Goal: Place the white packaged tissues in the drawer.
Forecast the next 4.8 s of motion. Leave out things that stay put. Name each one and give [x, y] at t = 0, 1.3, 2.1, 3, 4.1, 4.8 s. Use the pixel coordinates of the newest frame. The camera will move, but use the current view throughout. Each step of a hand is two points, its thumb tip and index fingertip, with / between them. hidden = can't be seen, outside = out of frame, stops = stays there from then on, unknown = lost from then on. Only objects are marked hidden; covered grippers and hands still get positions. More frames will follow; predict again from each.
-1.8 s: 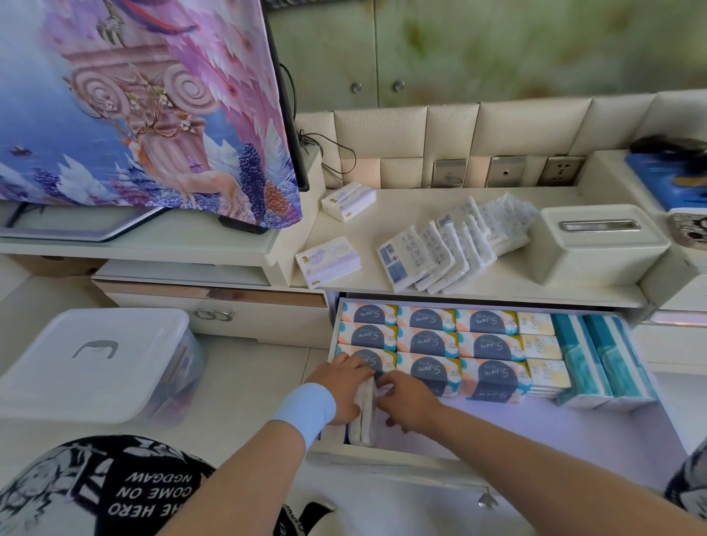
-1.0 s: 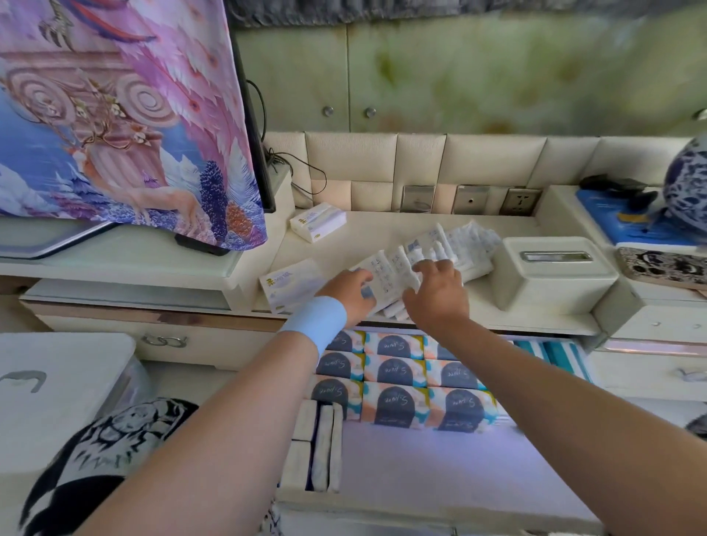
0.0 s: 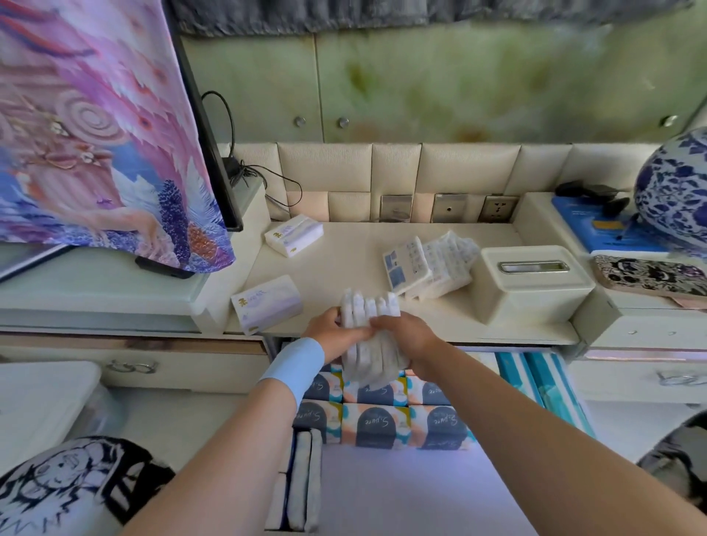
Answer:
bunch of white tissue packets: [370, 337] [405, 476] [411, 464] [389, 477] [413, 484] [398, 475]
left hand: [375, 328]/[357, 318] [386, 500]/[378, 430] [336, 453]/[360, 437] [330, 485]/[332, 465] [344, 478]/[333, 432] [340, 463]/[357, 428]
right hand: [372, 322]/[373, 320] [410, 469]/[423, 458] [376, 494]/[381, 468] [383, 490]/[394, 473] [374, 440]/[371, 444] [374, 479]/[381, 475]

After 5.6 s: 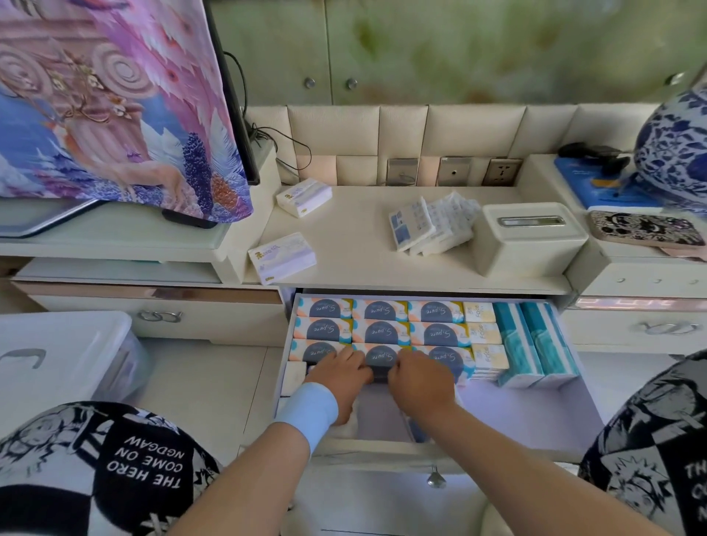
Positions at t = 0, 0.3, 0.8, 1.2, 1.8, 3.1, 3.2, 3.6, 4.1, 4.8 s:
bunch of white tissue packets: [408, 405] [411, 407] [393, 407] [352, 428] [408, 405] [359, 403] stops
bunch of white and blue tissue packets: [430, 224] [430, 224] [430, 224] [430, 224] [430, 224] [430, 224] [430, 224] [434, 221] [392, 232] [402, 259]
left hand: [342, 400]/[364, 373] [353, 400]/[364, 385] [352, 386]/[374, 354] [374, 405]/[360, 380] [366, 407]/[377, 371] [400, 258]/[394, 239] [407, 243]/[401, 222] [432, 230]/[430, 210] [389, 226]/[379, 204] [395, 259]/[383, 247]
right hand: [396, 361]/[399, 363] [424, 397]/[436, 384] [367, 408]/[361, 414] [411, 365]/[419, 360] [407, 390]/[420, 389] [438, 263]/[432, 254] [446, 239]/[444, 229] [428, 210]/[463, 196] [388, 222]/[426, 196] [395, 257]/[425, 246]

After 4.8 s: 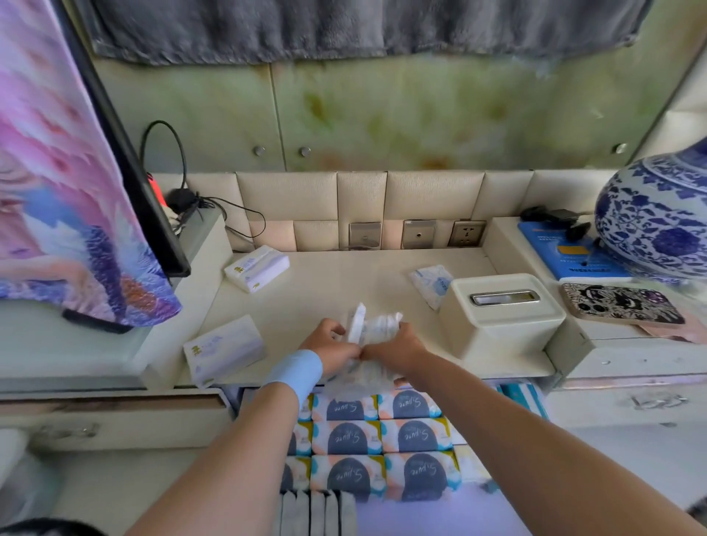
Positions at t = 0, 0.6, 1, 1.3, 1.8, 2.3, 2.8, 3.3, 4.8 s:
bunch of white and blue tissue packets: [366, 348] [413, 460] [420, 458] [421, 449] [402, 472] [424, 515] [429, 519] [445, 516] outside
left hand: [358, 351]/[343, 334] [402, 467]/[375, 412] [420, 488]/[397, 439] [405, 475]/[386, 421] [371, 471]/[384, 471] outside outside/[375, 455] outside/[417, 521] [338, 533]/[342, 520]
right hand: [357, 351]/[391, 329] [416, 467]/[428, 434] [447, 446]/[463, 407] [423, 456]/[446, 437] [428, 445]/[430, 433] [441, 482]/[440, 469] [438, 514]/[447, 507] outside outside

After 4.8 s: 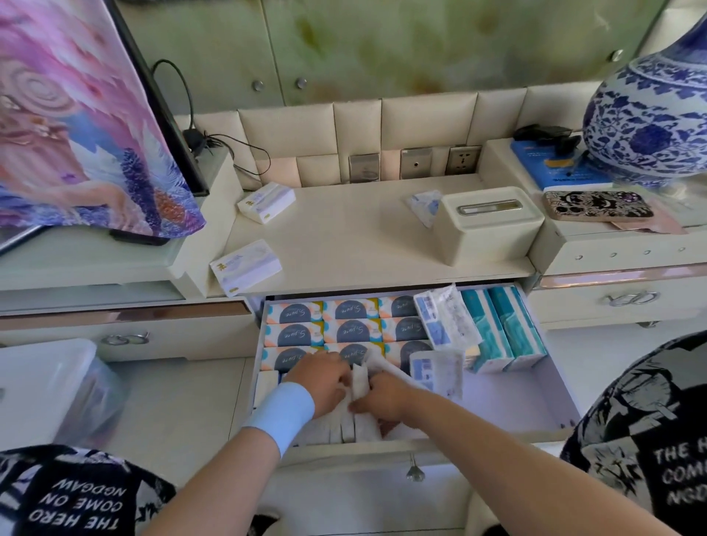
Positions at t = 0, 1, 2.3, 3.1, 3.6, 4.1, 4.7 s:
bunch of white and blue tissue packets: [381, 392] [380, 405] [387, 403] [371, 410] stops
left hand: [346, 386]/[350, 381] [372, 396]/[375, 377] [342, 356]/[362, 342] [384, 415]/[387, 363] [389, 371]/[391, 348] [387, 318]/[360, 298] [391, 295]/[379, 302]
right hand: [350, 408]/[356, 399] [386, 410]/[389, 407] [410, 404]/[416, 396] [385, 401]/[376, 387] [425, 345]/[440, 318] [420, 342]/[405, 330] [434, 312]/[435, 325]

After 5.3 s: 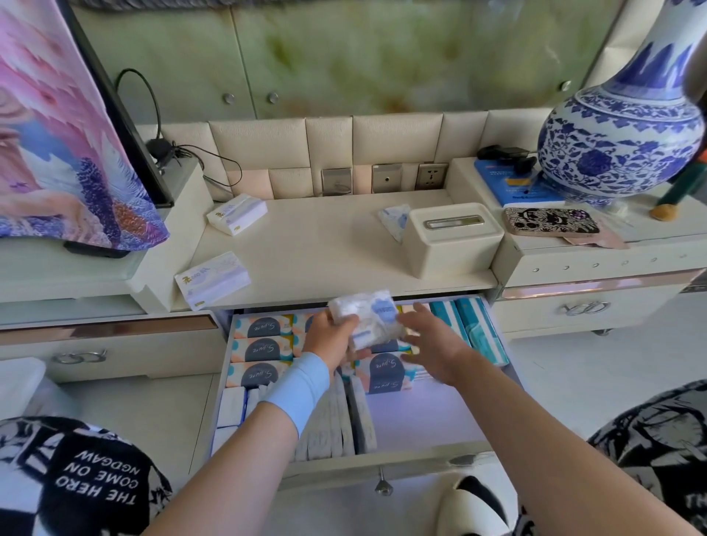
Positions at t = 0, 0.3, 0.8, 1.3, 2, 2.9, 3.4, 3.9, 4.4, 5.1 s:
white tissue packet with blue label: [393, 220] [393, 220] [393, 220] [393, 220] [393, 220] [347, 235] [343, 281] [351, 322] [401, 366] [380, 411]
left hand: [358, 319]/[355, 315] [357, 314]/[368, 330] [352, 394]/[357, 392] [354, 407]/[355, 380] [344, 256]/[340, 238] [326, 244]/[324, 226] [321, 297]/[323, 255] [343, 328]/[332, 303] [357, 358]/[359, 356] [364, 401]/[365, 368]
right hand: [392, 321]/[396, 308] [388, 346]/[376, 319] [373, 407]/[383, 415] [365, 412]/[354, 408] [369, 255]/[368, 241] [353, 240]/[353, 222] [348, 296]/[343, 260] [354, 335]/[345, 308] [411, 361]/[415, 358] [385, 405]/[376, 418]

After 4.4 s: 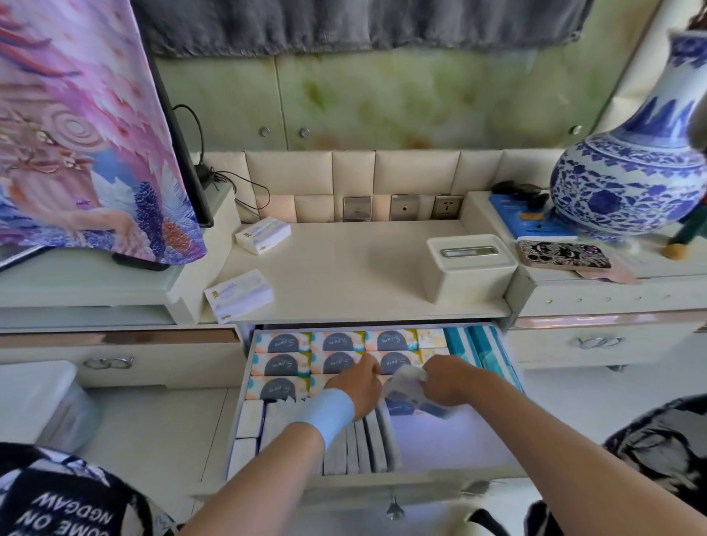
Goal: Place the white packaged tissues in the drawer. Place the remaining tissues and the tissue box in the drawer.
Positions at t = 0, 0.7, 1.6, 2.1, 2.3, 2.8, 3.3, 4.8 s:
white tissue packet with blue label: [415, 390] [392, 433] stops
white and lavender tissue pack: [239, 295] [239, 295] [239, 295] [253, 288] [259, 283] [264, 280] [303, 298] [382, 365]
white and lavender tissue pack: [263, 234] [263, 234] [263, 234] [263, 234] [262, 232] [288, 247] [346, 284] [423, 437]
left hand: [375, 377]/[377, 376] [380, 421]/[381, 389] [298, 327]/[298, 305] [252, 297]/[253, 271] [259, 295]/[256, 268] [261, 292]/[259, 266] [307, 316]/[298, 288] [391, 382]/[376, 333]
right hand: [427, 384]/[431, 381] [400, 426]/[391, 440] [342, 342]/[340, 340] [273, 269]/[264, 251] [273, 256]/[256, 229] [296, 263]/[280, 243] [356, 305]/[339, 275] [433, 446]/[425, 437]

